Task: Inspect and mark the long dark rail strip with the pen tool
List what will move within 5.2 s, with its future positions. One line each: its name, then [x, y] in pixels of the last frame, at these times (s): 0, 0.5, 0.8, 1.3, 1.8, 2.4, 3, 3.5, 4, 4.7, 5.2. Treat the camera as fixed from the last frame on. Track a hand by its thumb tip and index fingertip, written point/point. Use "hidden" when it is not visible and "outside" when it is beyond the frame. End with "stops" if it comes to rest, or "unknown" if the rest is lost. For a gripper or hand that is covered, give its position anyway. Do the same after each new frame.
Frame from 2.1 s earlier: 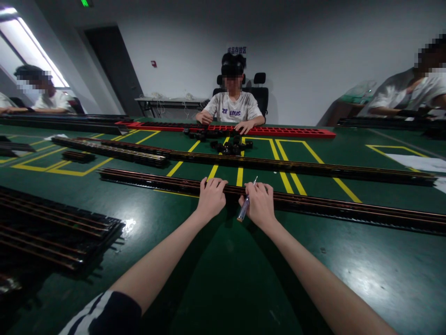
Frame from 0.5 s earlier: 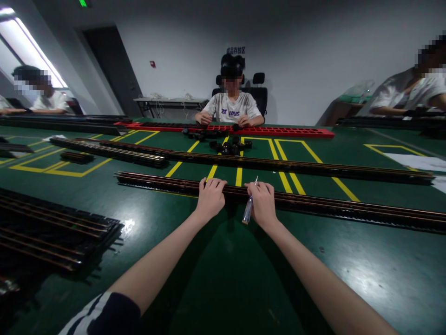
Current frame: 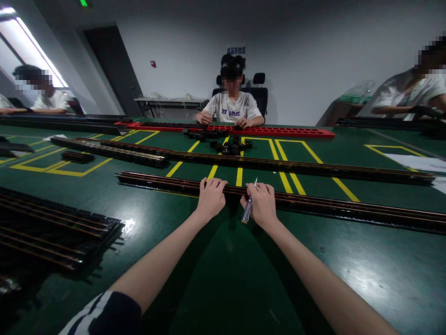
long dark rail strip with copper lines: [284, 202] [290, 202] [291, 201] [295, 203] [298, 203] [304, 204] [304, 204] [310, 206] stops
right hand: [244, 196]/[245, 196] [256, 198]/[248, 197] [248, 197]/[246, 197] [252, 196]/[245, 196] [246, 196]/[246, 197] [253, 197]/[247, 196] [245, 196]/[246, 195] [253, 199]/[248, 196] stops

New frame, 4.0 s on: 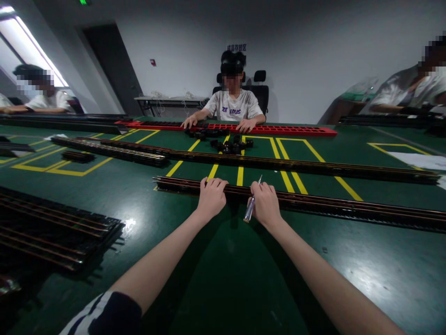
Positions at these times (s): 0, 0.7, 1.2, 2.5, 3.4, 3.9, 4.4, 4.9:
long dark rail strip with copper lines: [312, 205] [312, 204] [314, 205] [323, 206] [329, 208] [330, 209] stops
left hand: [221, 191]/[229, 185] [221, 190]/[230, 186] [221, 191]/[231, 187] [221, 191]/[231, 186] [221, 191]/[231, 186] [222, 191]/[231, 186] [224, 190]/[230, 187] [183, 176]/[186, 173]
right hand: [255, 198]/[250, 195] [256, 199]/[249, 196] [253, 198]/[250, 196] [247, 197]/[247, 196] [247, 196]/[246, 196] [247, 196]/[246, 195] [244, 197]/[246, 198] [243, 197]/[245, 197]

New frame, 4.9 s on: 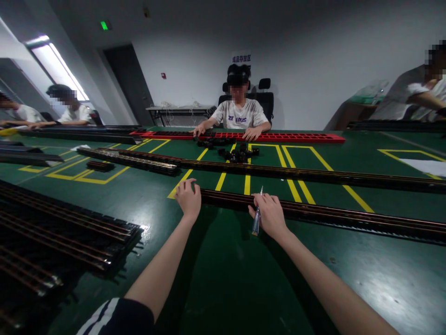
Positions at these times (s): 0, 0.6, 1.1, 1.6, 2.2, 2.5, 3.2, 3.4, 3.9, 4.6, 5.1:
long dark rail strip with copper lines: [339, 217] [334, 215] [330, 212] [326, 211] [315, 211] [305, 210] [297, 210] [298, 210] [298, 211] [301, 209] [303, 210]
purple-handled pen tool: [258, 217] [259, 216] [259, 214] [261, 215] [250, 195] [228, 179] [218, 176] [219, 177] [220, 176] stops
left hand: [195, 185]/[197, 182] [194, 185]/[198, 193] [193, 186]/[198, 193] [192, 186]/[197, 195] [194, 185]/[197, 194] [193, 185]/[197, 194] [193, 185]/[197, 193] [193, 185]/[198, 192] stops
right hand: [250, 205]/[252, 205] [252, 205]/[251, 204] [252, 202]/[253, 204] [250, 201]/[250, 198] [234, 187]/[235, 192] [213, 182]/[214, 184] [208, 175]/[210, 183] [207, 175]/[210, 183] [210, 174]/[212, 182] stops

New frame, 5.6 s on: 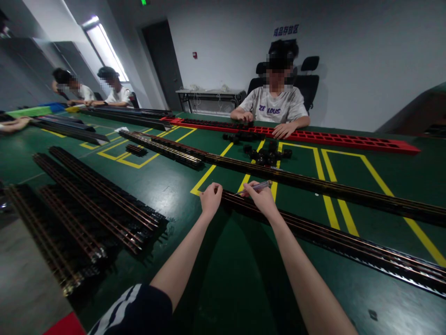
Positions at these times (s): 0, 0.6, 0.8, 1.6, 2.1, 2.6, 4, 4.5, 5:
purple-handled pen tool: [256, 188] [261, 189] [261, 189] [264, 189] [264, 190] [272, 192] [274, 193] [269, 194] [272, 193]
left hand: [219, 186]/[222, 189] [218, 187]/[222, 189] [218, 186]/[222, 189] [228, 191]/[233, 192] [231, 192]/[236, 195] [232, 193]/[236, 195] [239, 194]/[241, 197] [229, 190]/[232, 193] [235, 195]/[237, 195]
right hand: [243, 184]/[243, 192] [249, 184]/[248, 193] [248, 184]/[248, 193] [248, 184]/[249, 193] [250, 184]/[250, 193] [257, 187]/[258, 196] [260, 187]/[260, 196] [254, 189]/[255, 197] [258, 188]/[259, 196]

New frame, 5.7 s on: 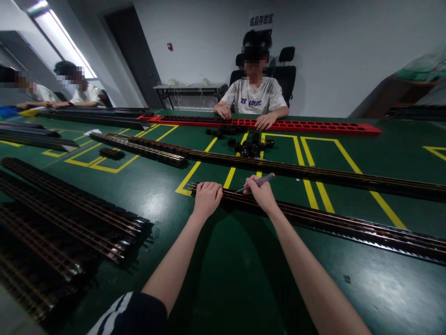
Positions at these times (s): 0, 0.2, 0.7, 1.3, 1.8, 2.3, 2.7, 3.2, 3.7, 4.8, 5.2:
long dark rail strip with copper lines: [316, 219] [316, 219] [312, 218] [313, 219] [314, 218] [313, 219] [306, 217] [304, 217] [301, 216] [300, 217] [297, 215]

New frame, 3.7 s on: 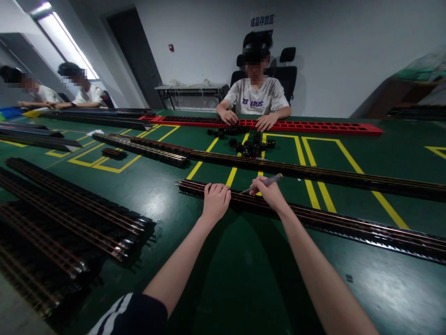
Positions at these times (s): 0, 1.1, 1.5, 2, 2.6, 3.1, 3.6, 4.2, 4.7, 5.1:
long dark rail strip with copper lines: [304, 216] [302, 216] [300, 214] [299, 215] [299, 216] [299, 216] [298, 215] [300, 215] [299, 214] [293, 213]
purple-handled pen tool: [266, 183] [265, 183] [261, 185] [265, 184] [272, 184] [273, 183] [276, 181] [276, 182] [276, 181] [270, 183]
left hand: [229, 191]/[231, 190] [226, 187]/[227, 190] [220, 186]/[223, 189] [221, 186]/[223, 188] [220, 186]/[223, 189] [221, 186]/[223, 189] [221, 186]/[224, 189] [231, 189]/[235, 191] [240, 192]/[242, 193] [234, 190]/[235, 192]
right hand: [249, 179]/[253, 188] [249, 179]/[252, 188] [245, 181]/[249, 189] [249, 181]/[252, 188] [258, 183]/[259, 189] [260, 183]/[260, 190] [262, 182]/[263, 189] [261, 180]/[263, 188] [261, 180]/[263, 188] [255, 181]/[256, 189]

